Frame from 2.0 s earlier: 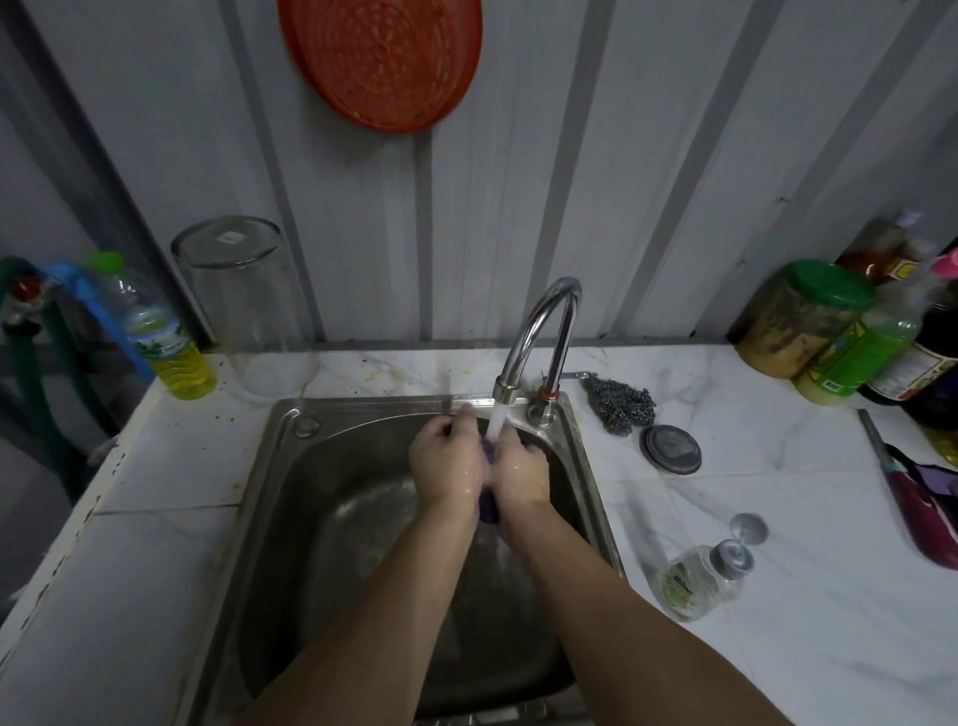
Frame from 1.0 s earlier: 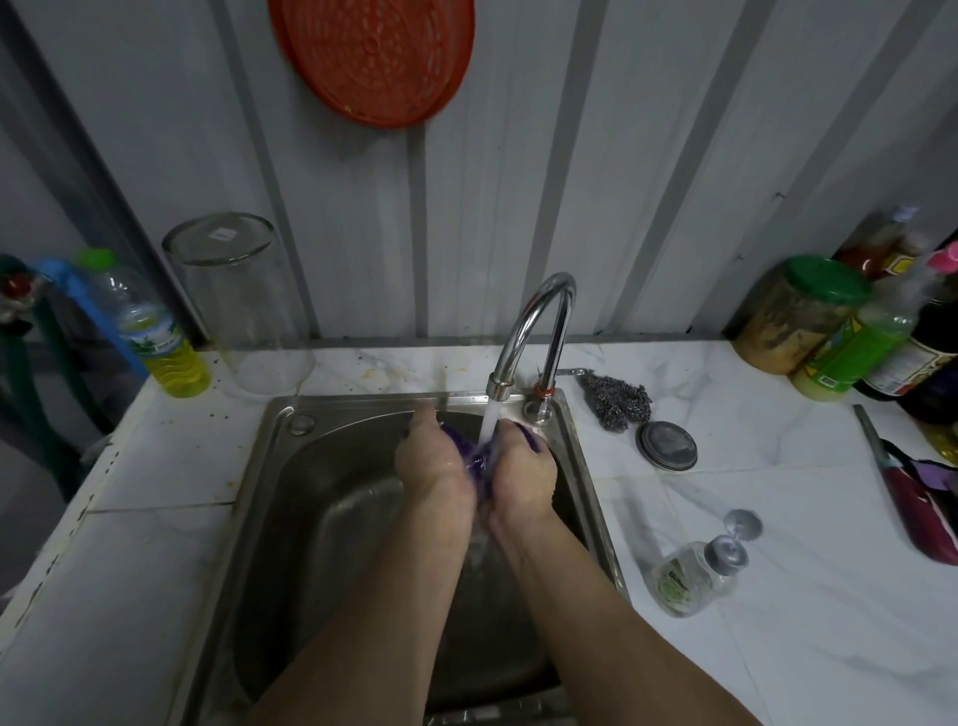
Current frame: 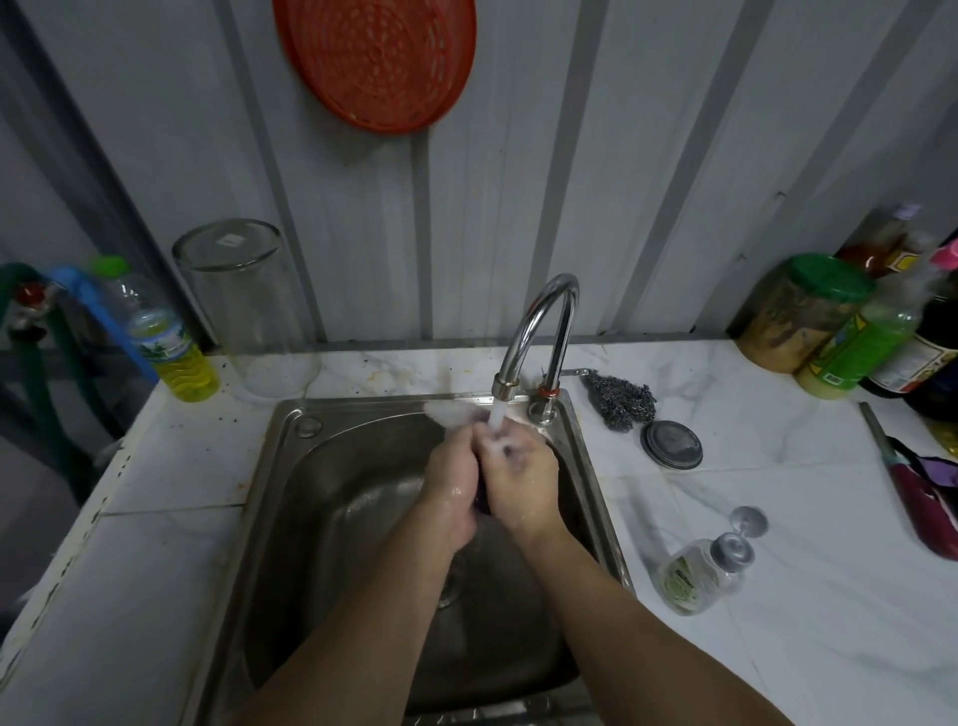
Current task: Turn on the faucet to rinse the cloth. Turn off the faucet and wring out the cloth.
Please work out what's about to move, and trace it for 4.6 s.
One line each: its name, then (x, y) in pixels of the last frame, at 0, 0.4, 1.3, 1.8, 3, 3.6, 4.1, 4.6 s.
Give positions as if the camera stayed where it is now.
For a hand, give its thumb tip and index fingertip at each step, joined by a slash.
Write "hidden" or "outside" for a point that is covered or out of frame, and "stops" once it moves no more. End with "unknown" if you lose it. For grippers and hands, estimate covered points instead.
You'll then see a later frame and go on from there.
dark purple cloth: (484, 486) (493, 462) (483, 432) (492, 476) (491, 470) (484, 475) (486, 468) (485, 462)
left hand: (479, 425)/(509, 427) (465, 417)/(487, 407) (460, 425)/(493, 437) (477, 435)/(495, 436) (458, 428)/(476, 439) (491, 461)/(496, 439) (491, 449)/(502, 438) (484, 438)/(505, 441)
right hand: (478, 431)/(469, 438) (511, 420)/(491, 424) (500, 399)/(477, 433) (505, 432)/(486, 419) (516, 432)/(481, 440) (609, 366)/(589, 373) (596, 335)/(572, 358) (577, 361)/(558, 378)

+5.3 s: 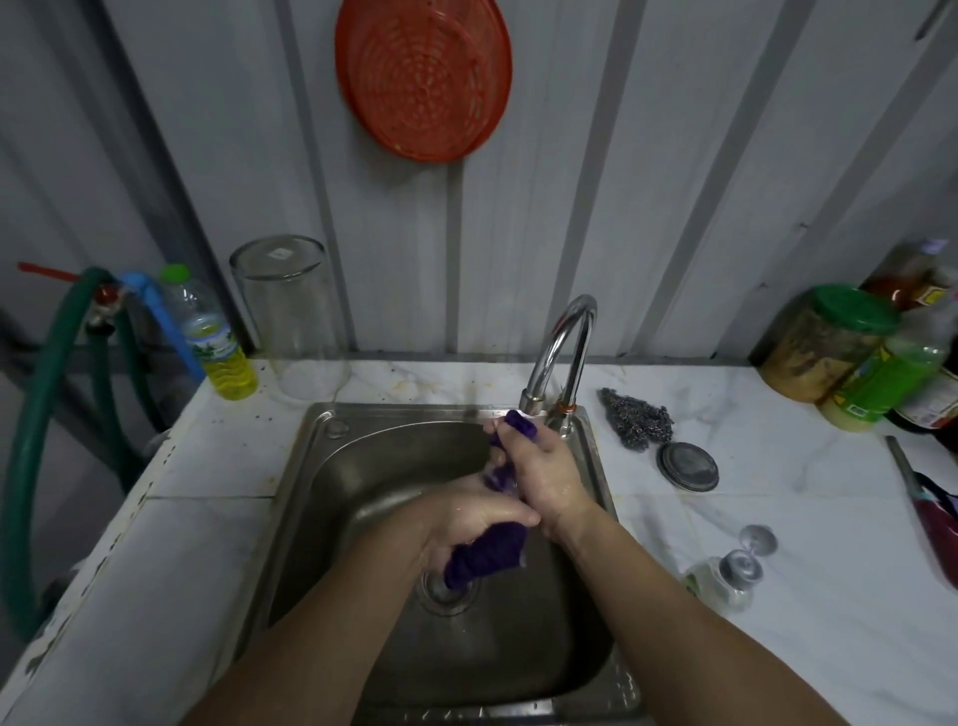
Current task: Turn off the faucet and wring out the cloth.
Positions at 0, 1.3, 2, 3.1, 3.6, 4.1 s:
dark purple cloth: (493, 531) (484, 492) (465, 447) (499, 470) (515, 459) (536, 482)
left hand: (535, 527)/(535, 522) (483, 466)/(492, 477) (466, 406)/(461, 429) (482, 413)/(502, 431) (542, 438)/(531, 483) (554, 476)/(547, 509)
right hand: (497, 425)/(485, 432) (494, 560)/(479, 490) (472, 501)/(480, 505) (532, 453)/(523, 439) (492, 446)/(486, 461) (512, 474)/(509, 481)

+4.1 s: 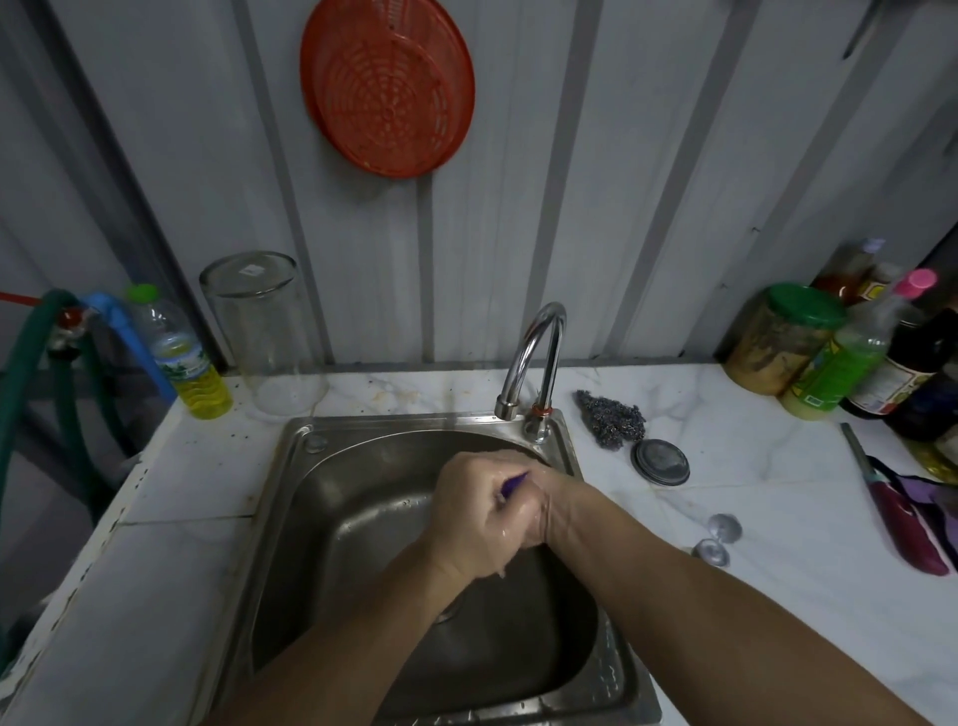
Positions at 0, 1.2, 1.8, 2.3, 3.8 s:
dark purple cloth: (513, 485) (506, 503) (470, 525) (491, 545) outside
left hand: (530, 478)/(524, 510) (519, 537)/(500, 516) (445, 434)/(467, 478) (430, 488)/(427, 467) (682, 691)/(683, 661)
right hand: (491, 478)/(488, 485) (517, 454)/(502, 450) (476, 532)/(480, 522) (547, 491)/(533, 483) outside

